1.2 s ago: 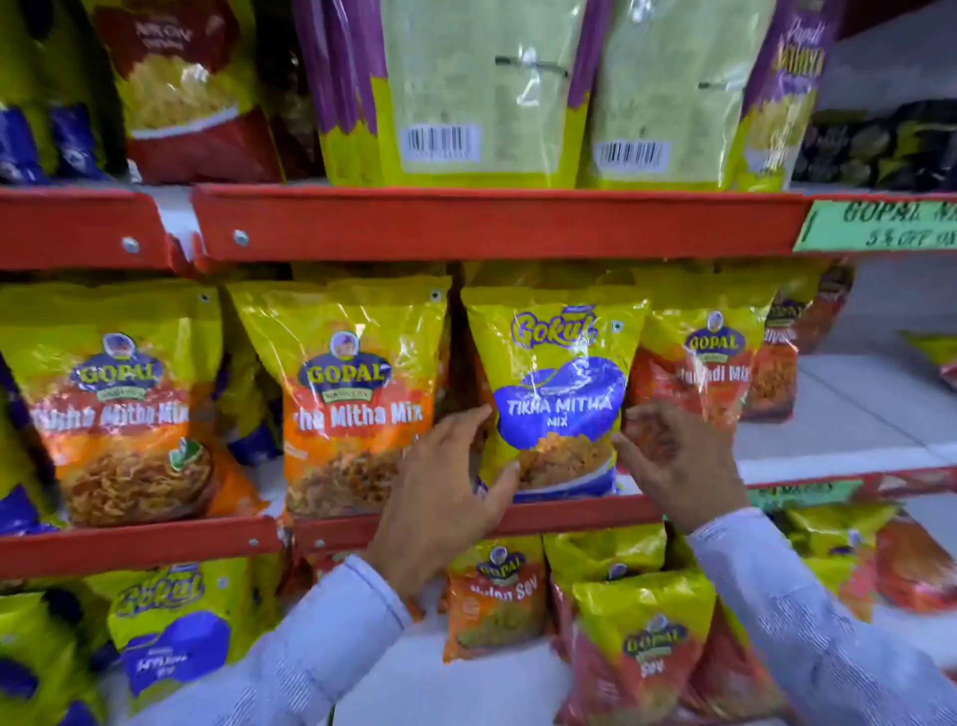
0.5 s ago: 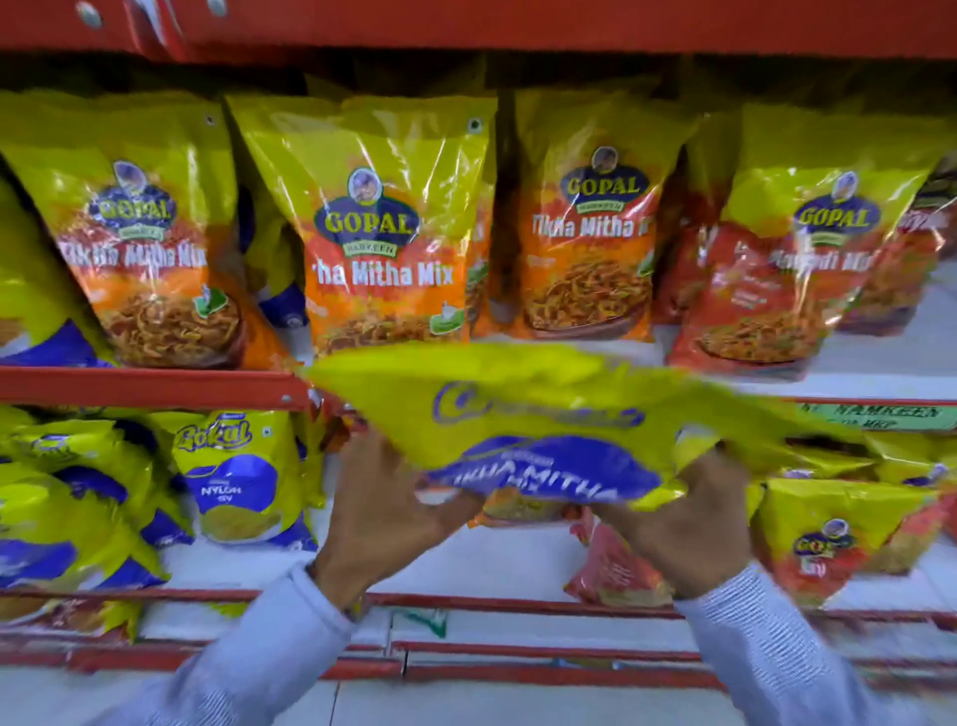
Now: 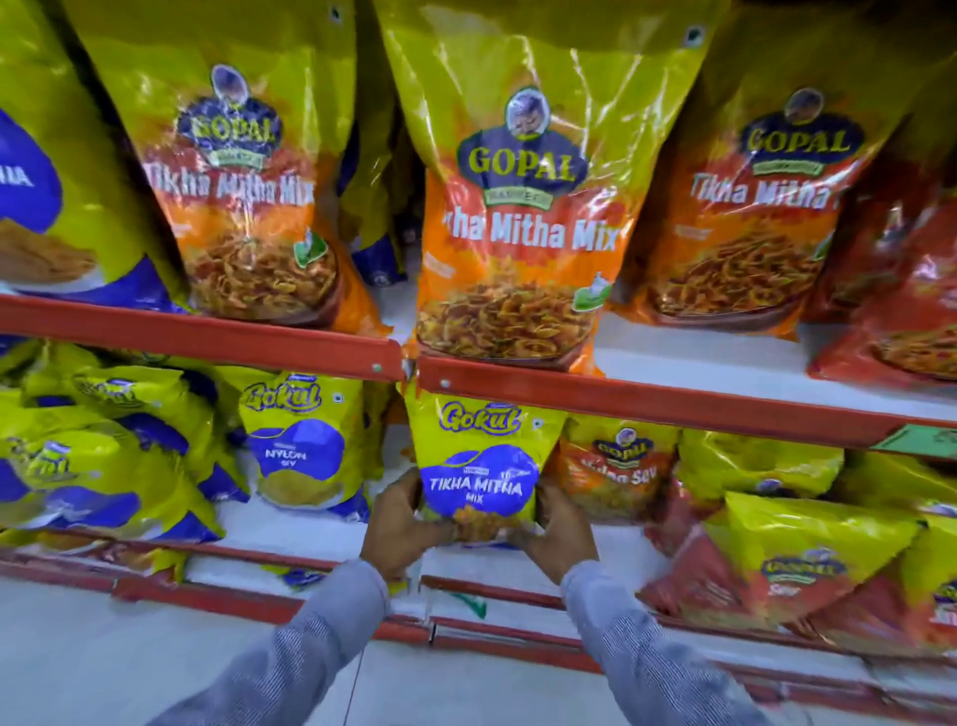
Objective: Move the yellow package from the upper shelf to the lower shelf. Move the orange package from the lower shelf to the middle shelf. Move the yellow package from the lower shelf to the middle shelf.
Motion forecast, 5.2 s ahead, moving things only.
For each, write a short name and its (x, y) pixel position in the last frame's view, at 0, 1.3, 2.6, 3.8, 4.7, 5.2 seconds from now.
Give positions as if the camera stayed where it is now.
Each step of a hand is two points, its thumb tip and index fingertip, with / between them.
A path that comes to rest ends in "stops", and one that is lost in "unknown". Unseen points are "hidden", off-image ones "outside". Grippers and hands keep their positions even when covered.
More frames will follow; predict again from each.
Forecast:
yellow and blue Gokul Tikha Mitha Mix packet: (478, 467) (462, 464) (462, 464) (462, 464) (462, 464) (458, 493)
orange and yellow Gopal Tikha Mitha Mix packet: (232, 172) (256, 183) (785, 235) (801, 247) stops
left hand: (459, 534)/(451, 479) (229, 287)/(212, 234) (784, 334)/(716, 276) (805, 196)/(855, 95) (435, 511)/(411, 478) (422, 543)/(420, 488)
right hand: (504, 538)/(514, 487) (244, 291)/(297, 227) (843, 337)/(853, 276) outside (526, 526)/(533, 475) (484, 555)/(493, 496)

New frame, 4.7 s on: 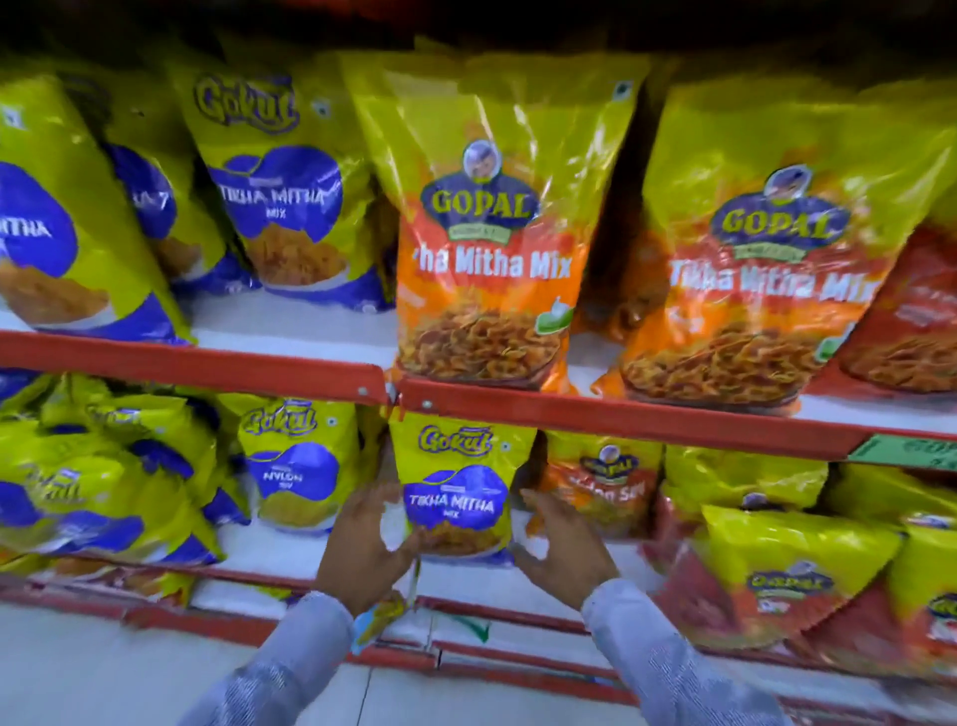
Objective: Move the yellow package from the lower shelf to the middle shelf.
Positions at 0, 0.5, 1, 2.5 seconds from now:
yellow and blue Gokul Tikha Mitha Mix packet: (456, 488) (449, 512) (286, 363) (253, 230)
left hand: (424, 530)/(403, 498) (414, 563)/(411, 508) (239, 454)/(237, 393) (123, 103)/(151, 57)
right hand: (513, 544)/(521, 493) (475, 574)/(483, 515) (316, 476)/(367, 379) (295, 122)/(279, 65)

